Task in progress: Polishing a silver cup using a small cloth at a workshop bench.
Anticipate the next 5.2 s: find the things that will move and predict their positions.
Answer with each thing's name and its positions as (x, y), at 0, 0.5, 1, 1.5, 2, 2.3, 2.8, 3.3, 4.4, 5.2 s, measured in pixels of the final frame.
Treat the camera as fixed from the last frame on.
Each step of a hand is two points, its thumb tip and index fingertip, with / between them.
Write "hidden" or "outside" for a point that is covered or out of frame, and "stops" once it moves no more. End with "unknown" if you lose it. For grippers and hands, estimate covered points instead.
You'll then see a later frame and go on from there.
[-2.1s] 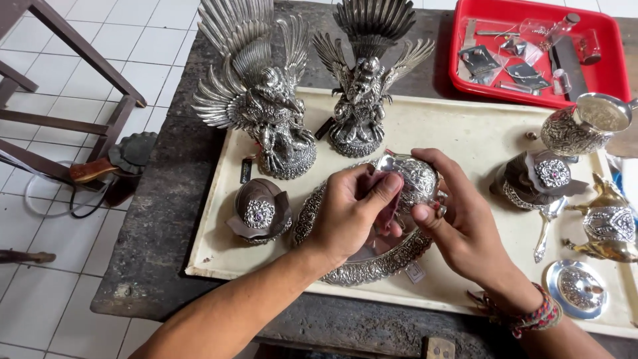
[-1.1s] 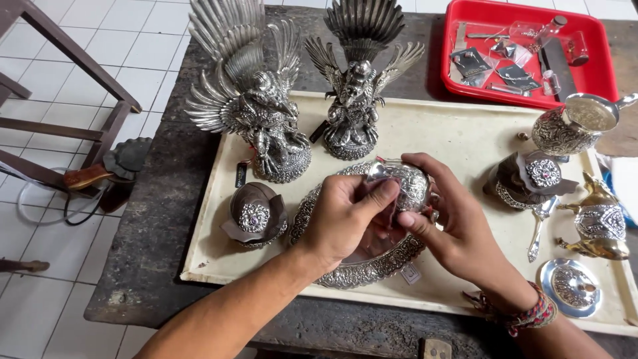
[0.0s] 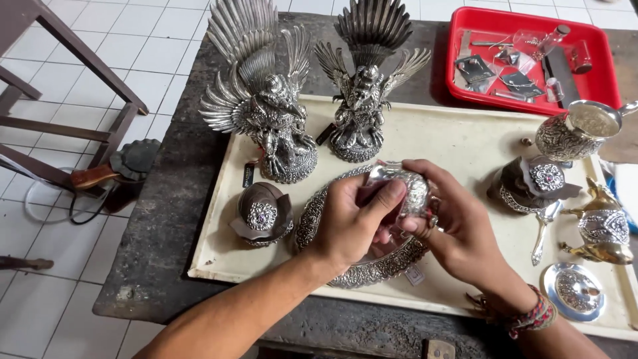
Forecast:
small embossed silver cup: (409, 192) (406, 195) (407, 194) (416, 182) (412, 197) (415, 183) (415, 184) (430, 170) (425, 189) (426, 180)
maroon polishing cloth: (380, 201) (385, 199) (386, 203) (390, 201) (393, 197) (385, 193) (388, 190) (402, 174) (399, 185) (401, 186)
left hand: (399, 188)/(397, 200) (395, 180)/(390, 205) (403, 183)/(397, 198) (393, 188)/(393, 191) (392, 182)/(396, 198) (399, 191)/(400, 187) (405, 190)/(404, 185) (427, 182)/(418, 181) (424, 176)/(417, 190) (408, 166)/(416, 180)
right hand: (405, 223)/(405, 167) (398, 224)/(399, 171) (401, 224)/(401, 172) (414, 211)/(417, 159) (408, 224)/(405, 173) (415, 214)/(416, 160) (417, 214)/(417, 161) (422, 205)/(434, 146) (411, 225)/(427, 169) (417, 215)/(438, 163)

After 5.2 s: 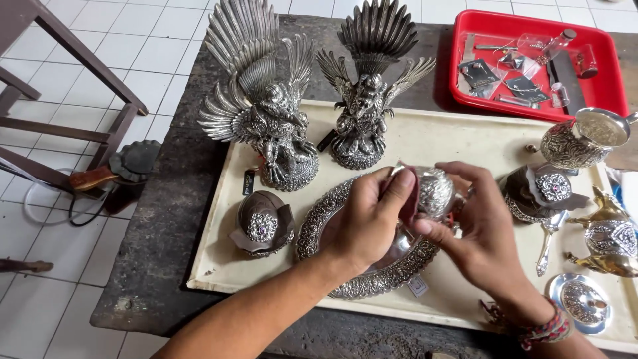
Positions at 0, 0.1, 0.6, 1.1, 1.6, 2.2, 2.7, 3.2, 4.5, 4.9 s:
small embossed silver cup: (431, 192) (440, 184) (423, 198) (441, 189) (453, 186) (447, 190) (442, 188) (448, 187) (435, 192) (437, 188)
maroon polishing cloth: (405, 198) (406, 194) (393, 198) (405, 189) (417, 198) (425, 200) (423, 201) (421, 200) (403, 180) (409, 188)
left hand: (412, 179)/(420, 192) (425, 194)/(431, 187) (407, 176)/(401, 176) (427, 183)/(407, 188) (440, 215)/(435, 204) (444, 218)/(435, 206) (428, 218)/(436, 211) (441, 212)/(425, 215) (423, 190)/(417, 188) (435, 206)/(424, 189)
right hand: (421, 228)/(443, 174) (442, 211)/(455, 166) (415, 232)/(435, 176) (434, 224)/(458, 167) (481, 194)/(461, 176) (477, 182)/(438, 180) (464, 191)/(447, 188) (459, 218)/(463, 185) (422, 231)/(452, 167) (426, 225)/(457, 178)

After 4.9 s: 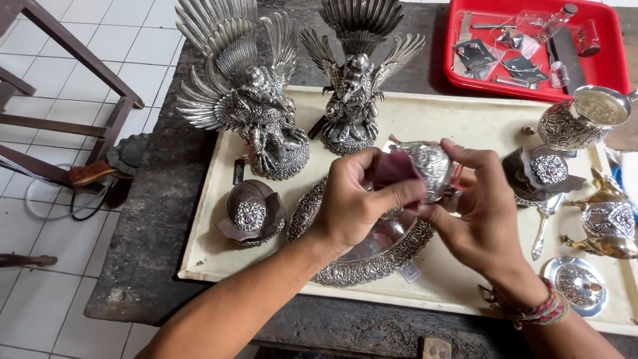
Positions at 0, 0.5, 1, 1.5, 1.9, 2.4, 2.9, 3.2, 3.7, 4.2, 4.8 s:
small embossed silver cup: (427, 170) (429, 165) (432, 166) (438, 165) (438, 168) (430, 173) (417, 183) (435, 173) stops
maroon polishing cloth: (397, 171) (397, 164) (402, 170) (414, 171) (411, 172) (402, 172) (386, 169) (404, 173) (413, 178) stops
left hand: (423, 188)/(412, 171) (429, 191)/(414, 160) (439, 209)/(399, 140) (425, 188)/(402, 145) (431, 192)/(404, 149) (436, 196)/(399, 151) (421, 178)/(387, 162) (438, 200)/(401, 144) (404, 163)/(406, 175) (407, 172)/(411, 174) (413, 176)/(423, 164)
right hand: (415, 209)/(447, 159) (416, 197)/(451, 156) (427, 204)/(452, 148) (410, 200)/(442, 143) (421, 202)/(443, 147) (416, 208)/(436, 157) (400, 213)/(421, 164) (416, 206)/(426, 154) (404, 208)/(428, 150) (402, 217)/(422, 156) (416, 209)/(446, 131)

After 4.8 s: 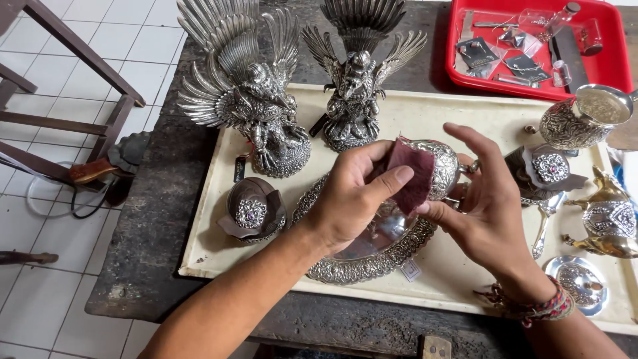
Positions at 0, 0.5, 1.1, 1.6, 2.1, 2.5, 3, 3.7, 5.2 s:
small embossed silver cup: (437, 169) (439, 182) (428, 180) (425, 176) (420, 173) (420, 182) (431, 181) (428, 187) (435, 170)
maroon polishing cloth: (412, 174) (406, 174) (406, 176) (403, 179) (392, 173) (395, 173) (408, 173) (407, 175) (401, 172)
left hand: (414, 174)/(424, 162) (423, 178)/(403, 171) (434, 193)/(397, 136) (429, 203)/(393, 148) (425, 185)/(397, 144) (429, 187)/(395, 152) (422, 190)/(404, 141) (427, 198)/(400, 115) (407, 171)/(416, 162)
right hand: (416, 207)/(447, 129) (405, 210)/(440, 159) (414, 216)/(443, 165) (420, 226)/(440, 171) (407, 209)/(443, 163) (420, 217)/(432, 163) (406, 214)/(445, 158) (417, 214)/(441, 162) (405, 202)/(434, 152)

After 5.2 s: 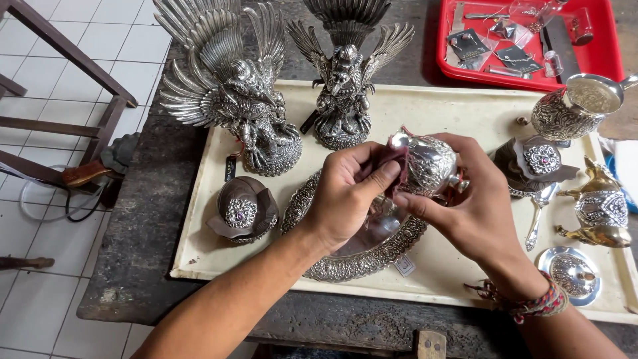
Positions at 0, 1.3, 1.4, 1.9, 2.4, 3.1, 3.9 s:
small embossed silver cup: (427, 165) (420, 181) (418, 174) (426, 160) (421, 163) (407, 163) (409, 165)
left hand: (398, 166)/(407, 157) (410, 177)/(406, 171) (398, 163)/(405, 165) (407, 173)/(410, 172) (429, 198)/(406, 176) (428, 188)/(406, 181) (412, 176)/(397, 182)
right hand: (397, 197)/(425, 146) (405, 205)/(413, 144) (394, 207)/(421, 132) (408, 196)/(426, 136) (404, 194)/(418, 136) (418, 190)/(420, 151) (399, 205)/(426, 146)

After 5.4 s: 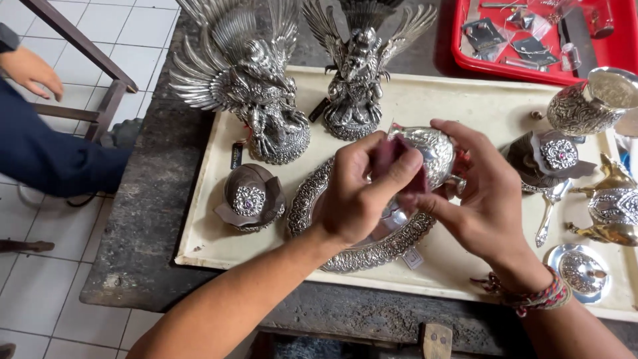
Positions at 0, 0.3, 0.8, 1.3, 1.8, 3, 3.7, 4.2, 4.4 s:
maroon polishing cloth: (399, 166) (413, 167) (411, 166) (406, 166) (397, 165) (389, 157) (412, 161) (408, 164) (406, 158)
left hand: (414, 162)/(386, 183) (424, 170)/(421, 164) (413, 161)/(404, 178) (433, 174)/(411, 176) (423, 166)/(409, 178) (418, 159)/(413, 167) (429, 165)/(395, 171) (430, 173)/(403, 174) (403, 151)/(415, 160)
right hand: (404, 199)/(436, 125) (425, 188)/(450, 123) (422, 190)/(449, 134) (427, 186)/(449, 137) (417, 185)/(446, 136) (410, 183)/(435, 140) (414, 175)/(436, 137) (424, 176)/(436, 144) (406, 178)/(436, 141)

